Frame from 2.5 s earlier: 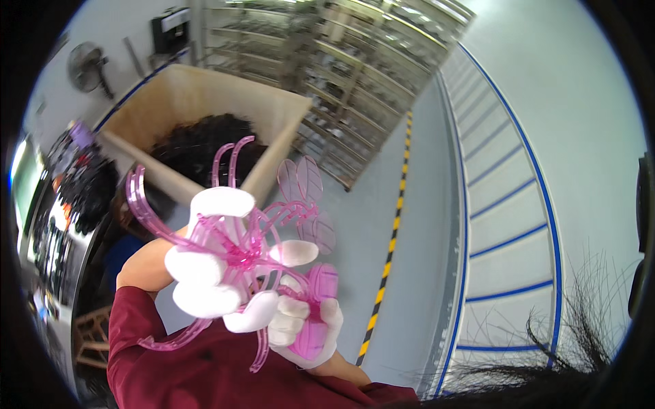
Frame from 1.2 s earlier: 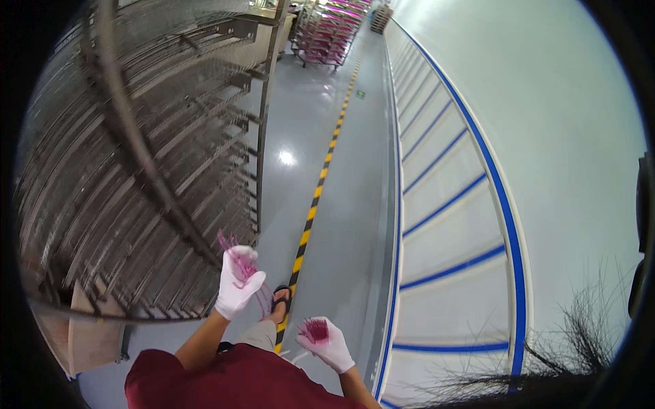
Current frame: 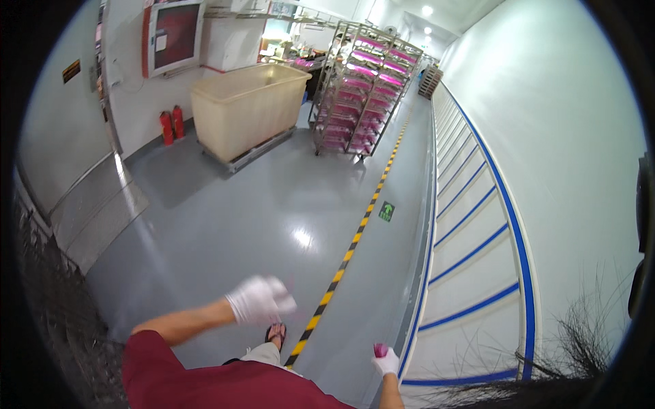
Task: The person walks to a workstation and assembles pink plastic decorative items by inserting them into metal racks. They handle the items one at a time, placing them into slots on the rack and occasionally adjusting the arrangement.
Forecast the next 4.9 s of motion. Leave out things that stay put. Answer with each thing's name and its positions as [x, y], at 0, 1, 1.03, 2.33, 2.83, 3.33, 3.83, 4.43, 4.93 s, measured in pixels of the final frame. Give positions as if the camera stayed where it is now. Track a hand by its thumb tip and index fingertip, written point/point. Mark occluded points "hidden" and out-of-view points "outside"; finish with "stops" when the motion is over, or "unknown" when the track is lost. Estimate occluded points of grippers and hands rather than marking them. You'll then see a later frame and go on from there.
stack of pink lenses: [381, 351] [410, 167] [411, 164] [409, 101] [389, 90] [362, 79] [339, 70] [315, 72] [314, 72]
left hand: [276, 310]/[280, 302] [416, 166]/[412, 159] [417, 163]/[413, 157] [412, 103]/[410, 103] [392, 90]/[390, 91] [364, 80]/[360, 80] [341, 72]/[338, 73] [314, 71]/[314, 72] [314, 72]/[314, 72]
right hand: [374, 356]/[381, 354] [411, 171]/[410, 171] [413, 167]/[413, 166] [410, 105]/[408, 100] [393, 92]/[389, 89] [366, 80]/[363, 78] [343, 70]/[339, 69] [309, 72]/[305, 71] [312, 71]/[308, 69]

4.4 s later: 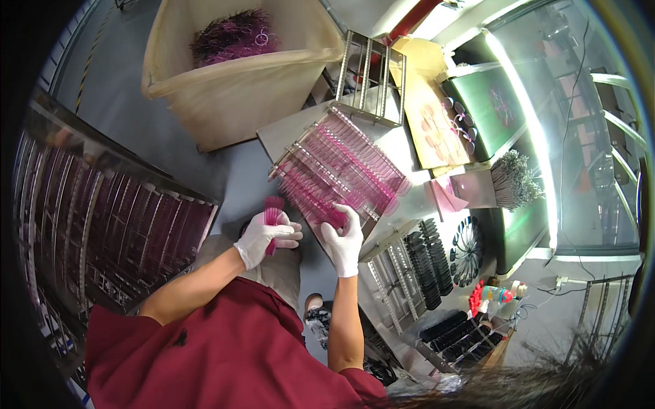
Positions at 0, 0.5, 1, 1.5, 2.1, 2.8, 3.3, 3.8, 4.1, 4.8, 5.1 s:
stack of pink lenses: [272, 220] [258, 201] [289, 211] [384, 264] hidden hidden hidden hidden hidden hidden hidden
left hand: [290, 229]/[286, 226] [274, 214]/[270, 211] [307, 241]/[302, 205] [387, 275]/[368, 226] [321, 238]/[348, 212] [314, 230]/[341, 208] [339, 250]/[374, 231] [345, 253]/[377, 242] [332, 265]/[341, 253] [251, 217]/[251, 216] [267, 209]/[266, 208]
right hand: [323, 224]/[336, 206] [320, 240]/[334, 217] [346, 254]/[366, 226] [357, 280]/[379, 255] [344, 245]/[354, 226] [339, 255]/[351, 230] [351, 257]/[378, 227] [396, 260]/[399, 253] [358, 237]/[348, 240] [304, 170]/[299, 190] [297, 174]/[293, 192]

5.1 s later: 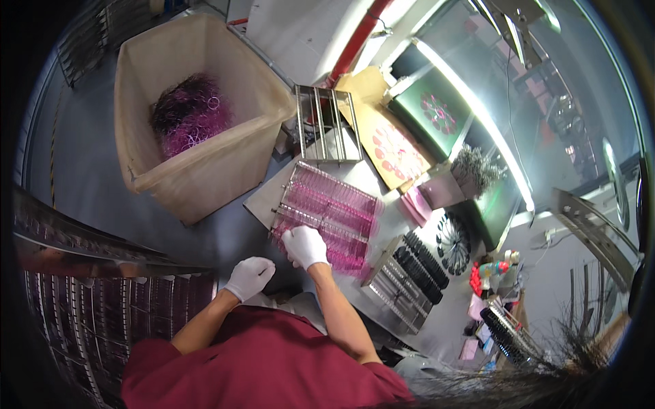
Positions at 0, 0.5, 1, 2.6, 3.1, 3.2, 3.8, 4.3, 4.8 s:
metal rack of pink lenses: [326, 218] [326, 218] [326, 218] [326, 218] [331, 226] [336, 226] [344, 225] stops
left hand: [271, 268]/[270, 267] [263, 220]/[265, 208] [326, 216]/[333, 205] [484, 120]/[485, 119] [235, 152]/[238, 147] [257, 178]/[259, 171] [235, 132]/[236, 134] [233, 143]/[231, 147] [240, 151]/[236, 157]
right hand: [288, 232]/[288, 247] [315, 240]/[320, 252] [365, 287]/[370, 290] [406, 272]/[417, 264] [362, 272]/[364, 275] [366, 275]/[365, 278] [384, 270]/[383, 276] [389, 264]/[388, 268] [393, 262]/[393, 267]

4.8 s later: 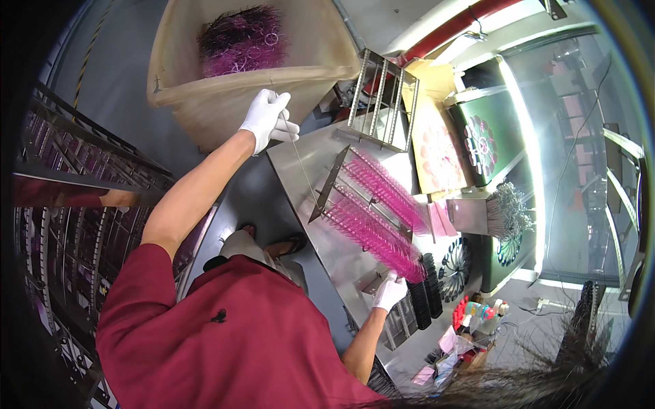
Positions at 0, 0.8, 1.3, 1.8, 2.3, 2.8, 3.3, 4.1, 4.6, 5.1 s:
metal rack of pink lenses: [369, 214] [375, 208] [379, 208] [344, 208] [339, 211] [361, 219] [356, 241] [326, 238] [199, 287] [145, 261]
thin metal rod: [296, 149] [294, 178] hidden hidden hidden hidden hidden hidden hidden hidden
empty metal rack: hidden hidden hidden hidden hidden hidden hidden hidden [90, 195] [93, 214]
left hand: [284, 96]/[278, 101] [287, 166]/[296, 171] [307, 184]/[302, 194] [269, 176]/[271, 174] [276, 193]/[279, 182] [299, 203]/[292, 198] [292, 265]/[281, 260] [202, 315]/[203, 315] [197, 345]/[201, 344] [214, 356]/[219, 356]
right hand: [396, 268]/[393, 272] [400, 266]/[393, 273] [392, 267]/[388, 272] [344, 272]/[347, 266] [359, 272]/[350, 262] [345, 269]/[337, 263] [356, 239]/[349, 226] [326, 259]/[317, 249] [192, 281]/[157, 271] [132, 237]/[111, 236]

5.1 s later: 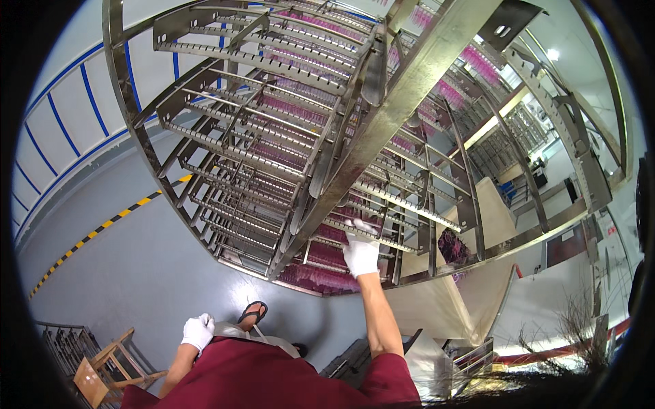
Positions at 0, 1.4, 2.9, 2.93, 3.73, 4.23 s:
empty metal rack: [377, 217] [365, 346] [425, 408] stops
pink lens wheel on sprue: hidden hidden outside outside [475, 393] [480, 390]
left hand: [211, 319]/[208, 323] [338, 309]/[348, 299] [425, 368]/[420, 370] [428, 373]/[423, 375] [460, 367]/[462, 370] [450, 375]/[459, 371]
right hand: [347, 248]/[347, 228] [361, 380]/[387, 334] outside outside outside outside

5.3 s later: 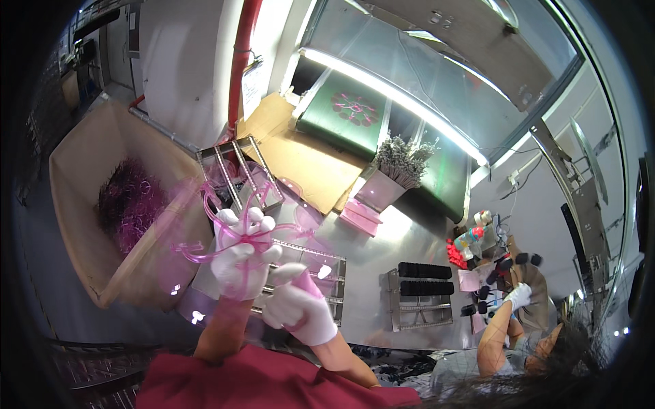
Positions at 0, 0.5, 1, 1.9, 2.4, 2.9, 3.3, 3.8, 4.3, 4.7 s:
pink lens wheel on sprue: [244, 238] [272, 269] [271, 309] [250, 315] [291, 290] [330, 304] [229, 169] hidden hidden hidden
pink lens wheel on sprue: [244, 238] [263, 267] [259, 307] [246, 314] [282, 289] [296, 292] [223, 167] hidden hidden hidden
stack of pink lenses: [307, 284] [337, 294] [345, 326] [335, 313] [368, 311] [368, 314] [340, 331] [304, 325] [334, 338] [307, 297]
left hand: [250, 254]/[231, 215] [263, 284]/[265, 246] [254, 303]/[265, 298] [277, 325]/[302, 314] [294, 297]/[311, 290] [355, 321]/[328, 351] [243, 183]/[215, 133] [312, 346]/[315, 287] [327, 356]/[352, 306] [315, 312]/[326, 297]
right hand: [281, 304]/[270, 283] [322, 299]/[307, 287] [357, 313]/[335, 301] [336, 347]/[338, 312] [360, 317]/[364, 305] [389, 308]/[356, 295] [332, 327]/[341, 307] [307, 336]/[313, 311] [340, 344]/[342, 330] [310, 330]/[324, 284]

